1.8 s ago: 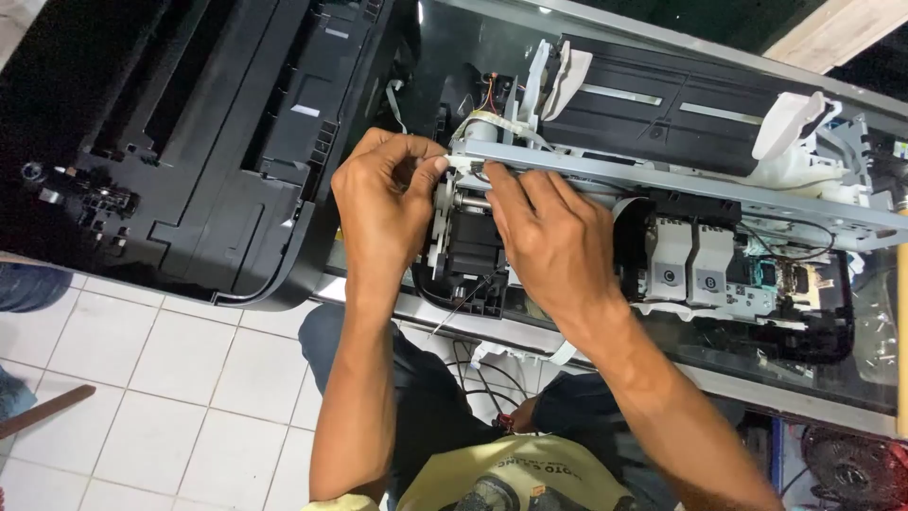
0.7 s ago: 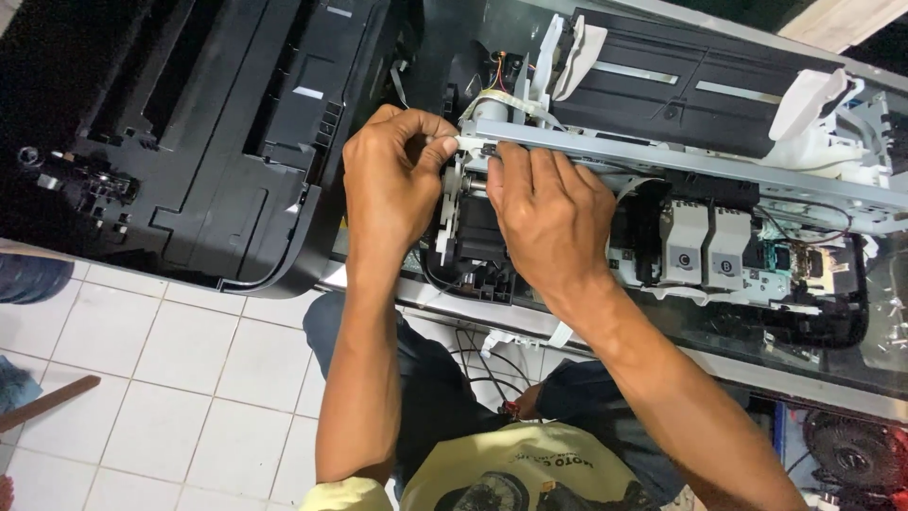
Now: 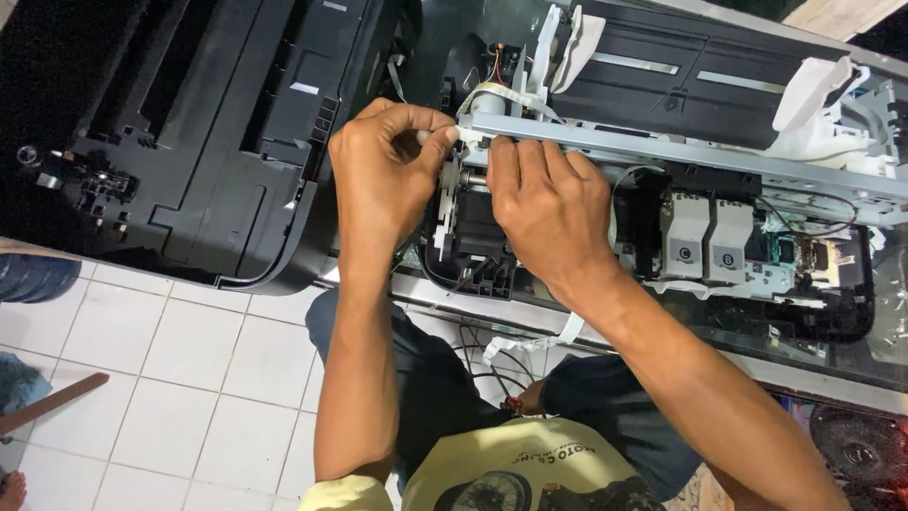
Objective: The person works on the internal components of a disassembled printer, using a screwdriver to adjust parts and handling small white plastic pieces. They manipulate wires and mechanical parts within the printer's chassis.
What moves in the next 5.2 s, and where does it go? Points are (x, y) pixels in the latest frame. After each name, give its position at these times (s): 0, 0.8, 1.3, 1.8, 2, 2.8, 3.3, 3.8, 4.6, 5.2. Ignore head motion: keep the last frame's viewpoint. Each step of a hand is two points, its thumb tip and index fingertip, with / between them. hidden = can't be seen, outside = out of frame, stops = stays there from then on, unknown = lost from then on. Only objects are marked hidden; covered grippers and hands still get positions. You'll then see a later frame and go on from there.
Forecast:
small white plastic piece: (467, 136) (472, 138) (474, 138) (477, 137) (477, 139) (481, 138) stops
left hand: (452, 132)/(451, 131) (459, 136)/(454, 130) (455, 134)/(458, 131) (461, 132)/(452, 121) (461, 132)/(460, 129) (463, 132)/(463, 114) (466, 130)/(467, 119) (462, 129)/(458, 120) (465, 146)/(465, 130) (474, 148)/(473, 130)
right hand: (492, 149)/(505, 151) (494, 151)/(507, 153) (499, 150)/(509, 157) (517, 138)/(511, 161) (515, 138)/(509, 159) (518, 155)/(516, 173) (544, 133)/(557, 114) (524, 135)/(541, 116) (518, 129)/(544, 114) (517, 126)/(544, 113)

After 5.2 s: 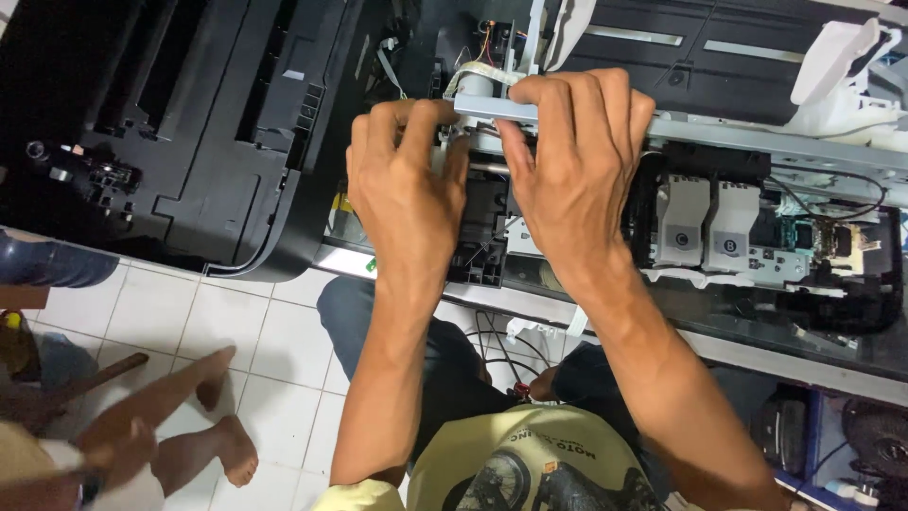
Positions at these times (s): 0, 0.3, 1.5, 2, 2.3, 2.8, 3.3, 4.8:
left hand: (456, 135)/(450, 116) (456, 132)/(453, 120) (448, 130)/(437, 124) (446, 131)/(437, 126) (445, 132)/(440, 127) (441, 124)/(442, 123) (440, 122)/(443, 129) (464, 113)/(446, 97)
right hand: (498, 111)/(519, 97) (522, 127)/(510, 137) (478, 191)/(485, 123) (481, 194)/(485, 127) (494, 176)/(491, 138) (500, 160)/(498, 122) (491, 162)/(492, 123) (558, 199)/(567, 180)

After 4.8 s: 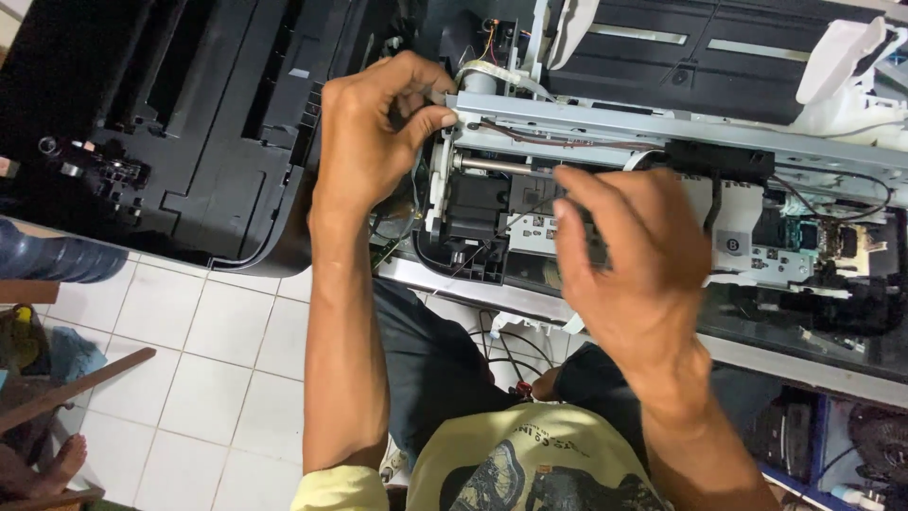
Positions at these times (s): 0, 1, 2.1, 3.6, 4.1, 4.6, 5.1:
small white plastic piece: (465, 119) (454, 121) (446, 121) (441, 117) (449, 114) (455, 115) (445, 109)
left hand: (468, 110)/(450, 94) (450, 112)/(451, 91) (446, 113)/(447, 96) (441, 111)/(438, 103) (444, 106)/(445, 96) (455, 114)/(448, 96) (452, 118)/(437, 105)
right hand: (560, 196)/(569, 177) (768, 273)/(775, 256) (775, 314)/(789, 289) (806, 322)/(777, 266) (783, 307)/(772, 266) (794, 299)/(772, 268) (857, 402)/(842, 385)

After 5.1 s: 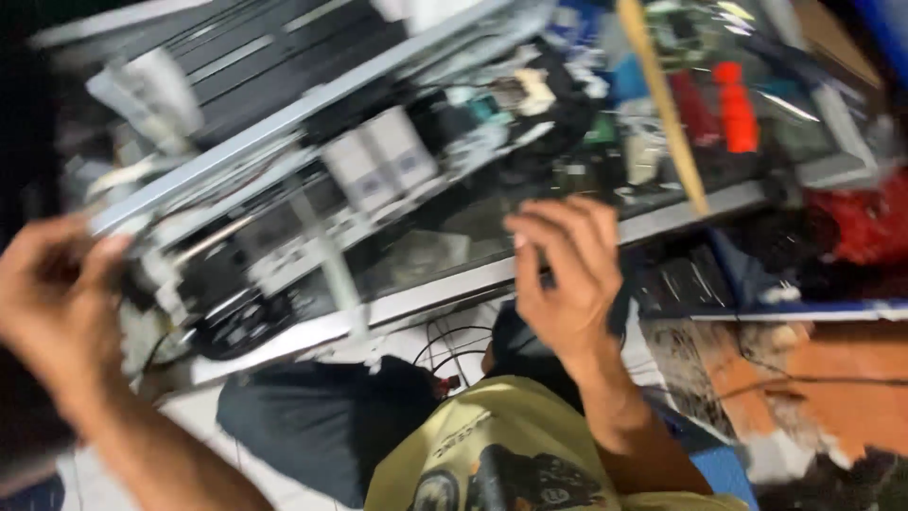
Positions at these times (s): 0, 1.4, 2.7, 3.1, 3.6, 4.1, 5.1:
open printer chassis: (329, 139) (302, 153) stops
small white plastic piece: (133, 227) hidden hidden hidden (97, 242) stops
long screwdriver with black and yellow handle: hidden (758, 98) (735, 122) (755, 196) (423, 388) (384, 439) (330, 458)
small metal screw: hidden (574, 226) (547, 220) (523, 233) (196, 342) (146, 381) (131, 371)
left hand: (124, 237)/(93, 239) (567, 220)/(576, 212) (540, 213)/(548, 214) (515, 236)/(522, 215) (182, 355)/(204, 330) (129, 387)/(153, 367) (117, 385)/(145, 358)
right hand: (526, 224)/(509, 221) (580, 218)/(585, 215) (746, 150)/(741, 131) (753, 256)/(765, 241) (509, 442)/(490, 396) (469, 489)/(457, 432) (414, 510)/(400, 480)

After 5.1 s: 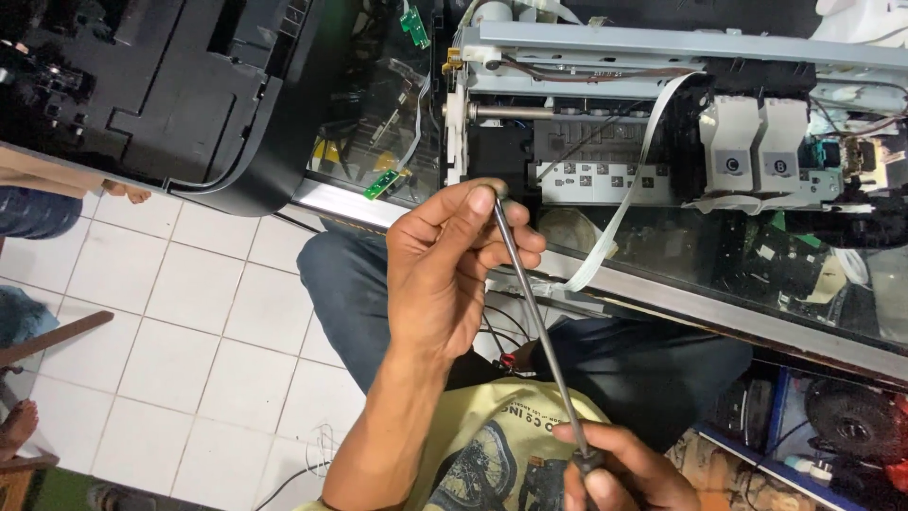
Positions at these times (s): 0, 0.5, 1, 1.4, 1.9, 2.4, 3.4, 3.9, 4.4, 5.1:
long screwdriver with black and yellow handle: (559, 380) (546, 374) (518, 323) (469, 263) (465, 245) (457, 243) (453, 247) stops
small metal screw: (495, 194) (482, 189) (494, 104) (471, 80) (467, 72) (463, 66) hidden hidden hidden hidden
left hand: (484, 200)/(505, 191) (473, 195)/(498, 187) (497, 188)/(518, 175) (478, 153)/(478, 187) (479, 143)/(465, 173) (473, 141)/(462, 163) (479, 239)/(473, 273) (476, 249)/(479, 264) (479, 251)/(480, 256) (472, 249)/(486, 265)
right hand: (593, 473)/(557, 433) (581, 462)/(540, 429) (537, 413)/(505, 401) (504, 363)/(478, 359) (496, 344)/(470, 345) (486, 339)/(457, 337) (468, 416)/(462, 375) (500, 360)/(456, 335) (479, 374)/(445, 351) (478, 395)/(437, 360)

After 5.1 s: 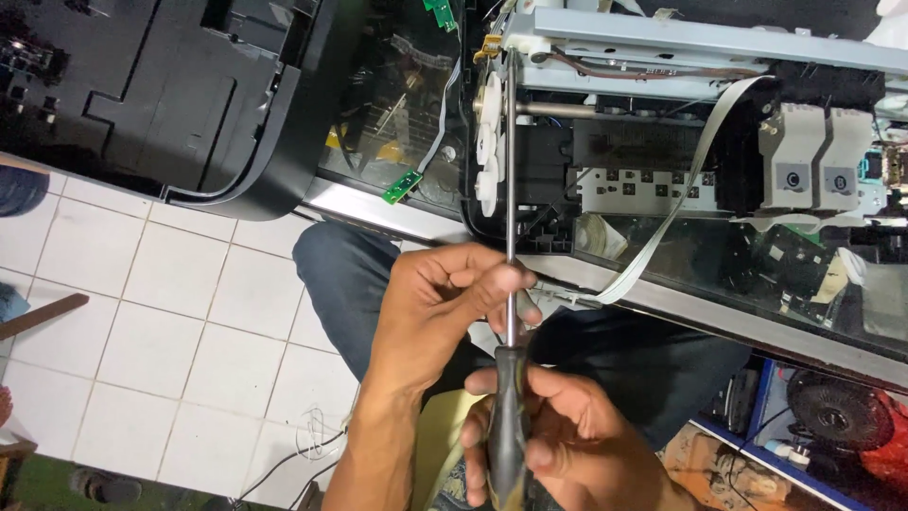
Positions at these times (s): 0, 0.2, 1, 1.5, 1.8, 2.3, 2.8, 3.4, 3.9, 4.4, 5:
long screwdriver with black and yellow handle: (511, 288) (511, 288) (511, 283) (507, 287) (510, 288) (512, 284) (509, 285) (523, 302) (538, 296) (515, 300) (517, 287)
left hand: (517, 272)/(528, 286) (517, 275)/(536, 283) (526, 280)/(532, 288) (514, 282)/(518, 289) (524, 283)/(523, 287) (520, 278)/(520, 280) (506, 269)/(543, 290) (513, 232)/(564, 226) (519, 185)/(514, 235) (498, 57)/(461, 34) (495, 51)/(503, 5)
right hand: (529, 440)/(468, 386) (530, 421)/(467, 372) (489, 459)/(490, 389) (520, 444)/(494, 384) (527, 435)/(469, 398) (511, 433)/(494, 388) (519, 397)/(476, 351) (545, 380)/(498, 382) (563, 336)/(518, 339) (526, 325)/(495, 343) (518, 304)/(500, 339)

